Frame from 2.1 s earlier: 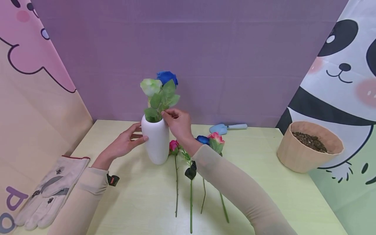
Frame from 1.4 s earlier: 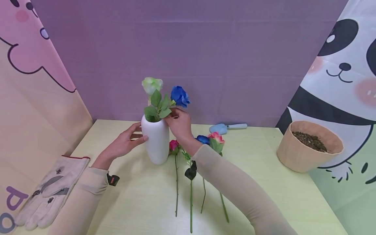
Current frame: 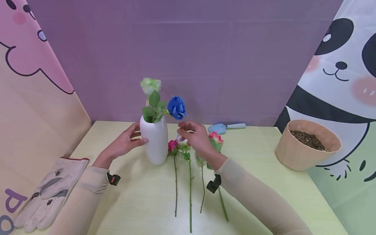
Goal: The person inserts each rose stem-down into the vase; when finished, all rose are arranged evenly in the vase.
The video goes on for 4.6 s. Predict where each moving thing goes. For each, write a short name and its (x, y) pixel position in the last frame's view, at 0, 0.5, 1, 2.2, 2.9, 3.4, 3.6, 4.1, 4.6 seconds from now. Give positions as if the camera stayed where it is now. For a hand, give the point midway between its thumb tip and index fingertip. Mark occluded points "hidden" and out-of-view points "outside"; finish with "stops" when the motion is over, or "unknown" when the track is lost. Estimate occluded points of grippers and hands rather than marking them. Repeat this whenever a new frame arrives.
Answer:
large pink rose: (216, 149) (216, 149) (216, 149) (216, 149) (216, 149) (216, 170) (215, 170) (215, 170) (219, 169)
right hand: (185, 128) (193, 131) (204, 132) (220, 148) (225, 162) (223, 168) (222, 169) (221, 168) (225, 166)

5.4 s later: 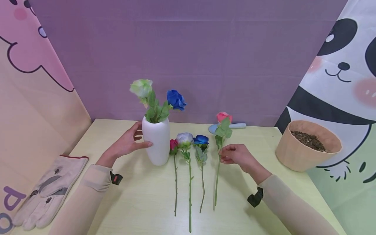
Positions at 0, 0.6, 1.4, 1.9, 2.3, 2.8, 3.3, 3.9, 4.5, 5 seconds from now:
large pink rose: (220, 155) (220, 139) (219, 126) (217, 115) (217, 107) (214, 103) (214, 99) (204, 97) (193, 96) (186, 95)
right hand: (226, 151) (226, 138) (226, 124) (224, 115) (222, 109) (220, 103) (219, 100) (205, 101) (190, 105) (185, 105)

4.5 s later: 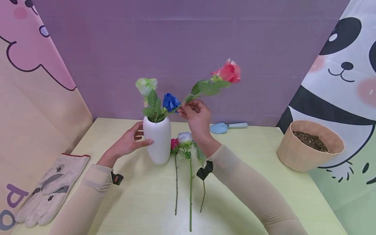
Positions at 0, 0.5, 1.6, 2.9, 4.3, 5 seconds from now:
large pink rose: (194, 95) (187, 94) (181, 93) (178, 95) (174, 100) (174, 100)
right hand: (191, 104) (186, 105) (184, 103) (180, 105) (193, 122) (207, 144)

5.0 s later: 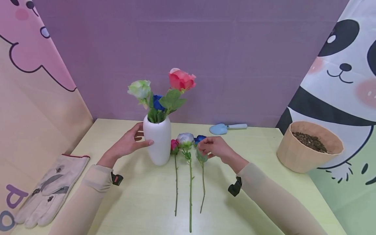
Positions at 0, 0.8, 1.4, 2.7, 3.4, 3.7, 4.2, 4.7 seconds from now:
blue rose with thin stem: (203, 167) (203, 167) (202, 167) (204, 156) (205, 145) (205, 138) (207, 123) (209, 112)
right hand: (206, 145) (211, 163) (210, 166) (211, 152) (212, 143) (213, 135) (216, 121) (219, 112)

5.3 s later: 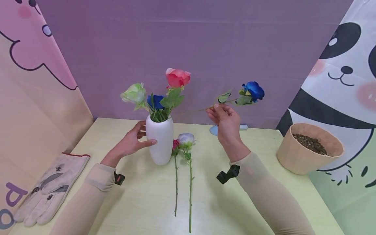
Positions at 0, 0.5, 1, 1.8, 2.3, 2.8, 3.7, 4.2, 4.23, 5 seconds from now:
blue rose with thin stem: (217, 106) (209, 104) (206, 100) (204, 98) (206, 97) (207, 96) (196, 100) (189, 99) (189, 99) (184, 96)
right hand: (222, 105) (211, 106) (207, 104) (205, 102) (206, 102) (207, 101) (195, 106) (189, 105) (189, 104) (185, 104)

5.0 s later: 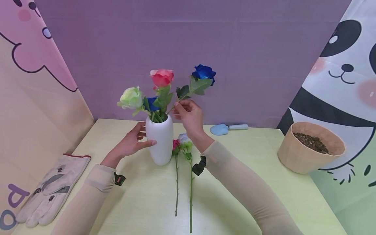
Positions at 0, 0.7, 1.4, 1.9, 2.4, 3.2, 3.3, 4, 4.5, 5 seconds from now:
blue rose with thin stem: (183, 97) (175, 97) (174, 97) (173, 96) (170, 99) (172, 100) stops
right hand: (184, 105) (175, 109) (177, 105) (177, 105) (175, 109) (188, 122) (190, 125) (198, 145) (200, 157) (197, 164)

